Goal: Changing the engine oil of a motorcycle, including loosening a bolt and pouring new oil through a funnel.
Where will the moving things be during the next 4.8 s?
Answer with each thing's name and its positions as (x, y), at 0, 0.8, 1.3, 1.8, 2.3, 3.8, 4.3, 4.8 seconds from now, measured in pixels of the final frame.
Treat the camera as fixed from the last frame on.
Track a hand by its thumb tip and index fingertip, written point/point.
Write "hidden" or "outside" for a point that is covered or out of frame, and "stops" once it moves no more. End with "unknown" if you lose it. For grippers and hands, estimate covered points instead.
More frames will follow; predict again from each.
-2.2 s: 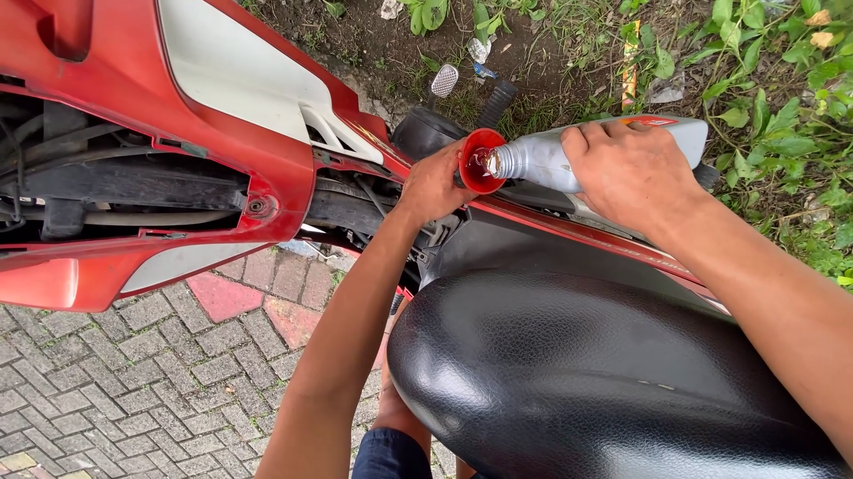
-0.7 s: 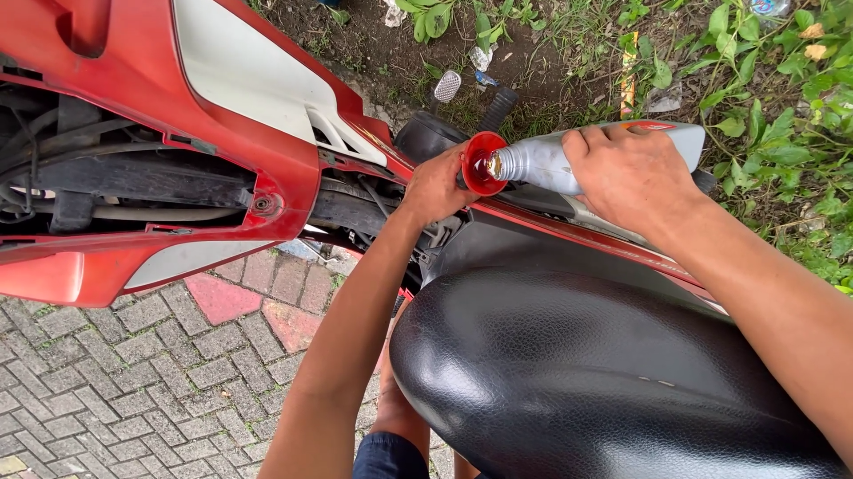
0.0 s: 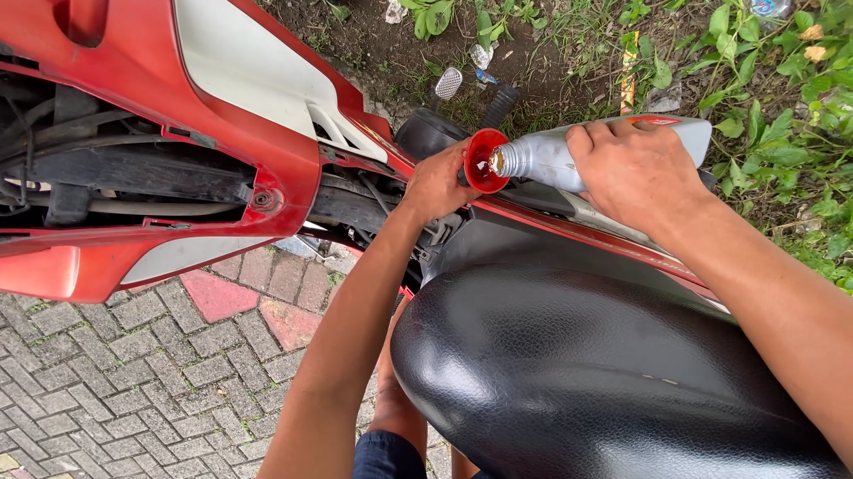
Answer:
right hand: (592, 169)/(592, 142) (600, 157)/(591, 147) (593, 171)/(591, 144) (603, 192)/(598, 138) (607, 189)/(594, 129) (610, 193)/(603, 144) (604, 171)/(597, 140) (604, 156)/(592, 146)

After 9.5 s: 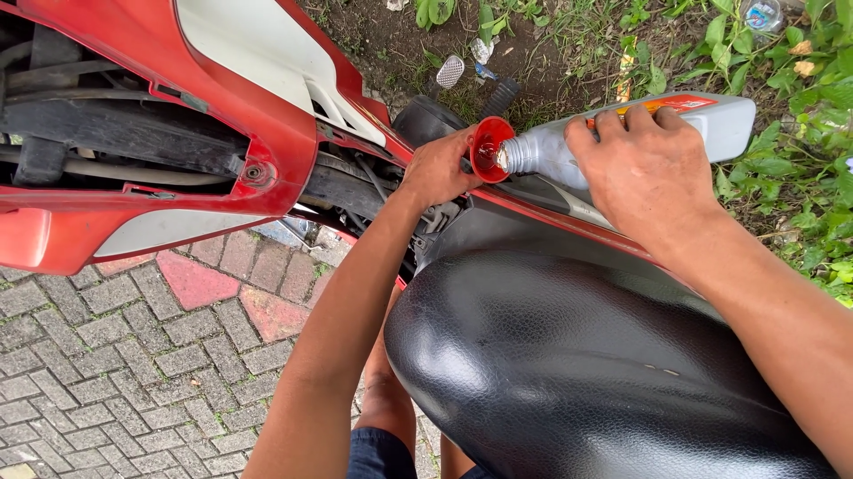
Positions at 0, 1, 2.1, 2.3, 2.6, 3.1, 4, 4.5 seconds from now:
grey engine oil bottle: (632, 141) (635, 134) (642, 121) stops
right hand: (613, 150)/(594, 131) (615, 143)/(594, 130) (608, 139)/(581, 111) (603, 138)/(573, 107) (605, 138)/(576, 108) (608, 140)/(579, 113) stops

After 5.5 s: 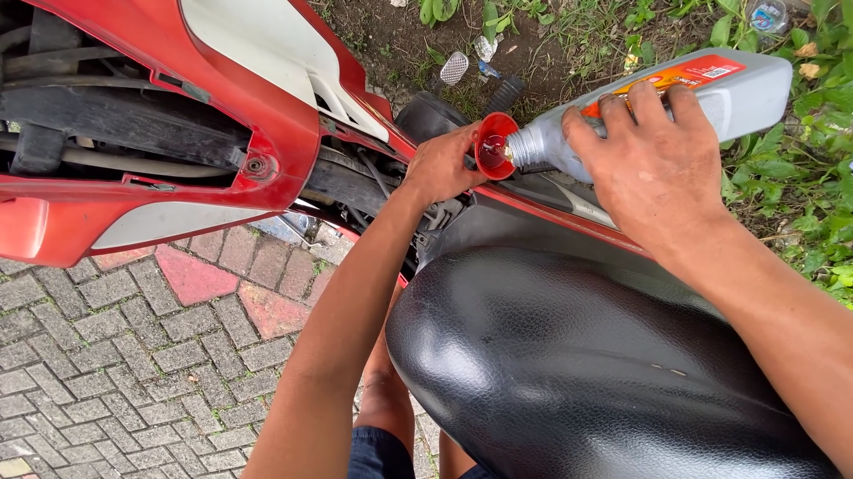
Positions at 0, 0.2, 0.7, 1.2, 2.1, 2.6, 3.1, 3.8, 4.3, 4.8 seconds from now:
right hand: (607, 140)/(580, 114) (607, 140)/(579, 113) (606, 141)/(580, 113) (605, 141)/(579, 116) (602, 139)/(580, 121) (603, 140)/(579, 119) (602, 137)/(580, 119) (602, 136)/(580, 120) (601, 139)/(579, 125) (591, 144)/(566, 128)

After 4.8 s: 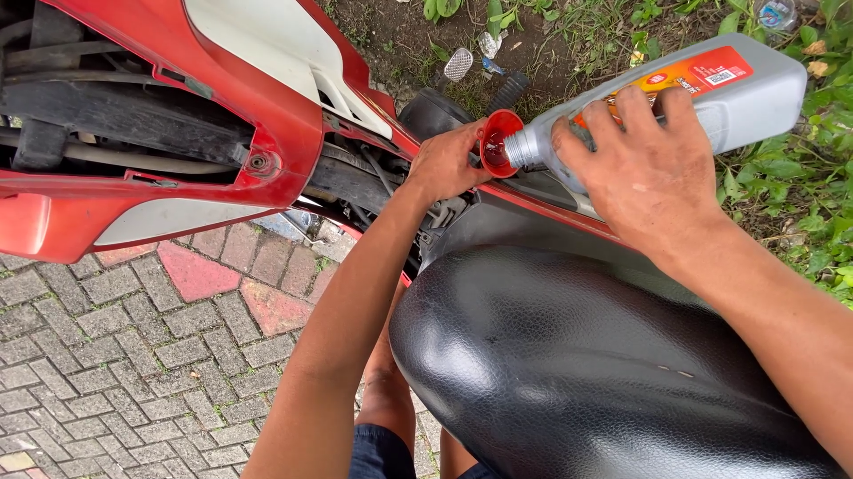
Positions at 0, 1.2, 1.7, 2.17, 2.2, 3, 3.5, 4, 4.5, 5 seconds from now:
grey engine oil bottle: (660, 110) (653, 107) (647, 93) (652, 99) (650, 104) (630, 161) (620, 161) (657, 126) (714, 120) (653, 92)
right hand: (596, 141)/(571, 125) (574, 137)/(556, 133) (564, 152)/(543, 142) (575, 142)/(551, 135) (577, 141)/(552, 133) (591, 199)/(592, 129) (616, 205)/(627, 136) (620, 167)/(609, 145) (666, 183)/(662, 185) (592, 163)/(587, 162)

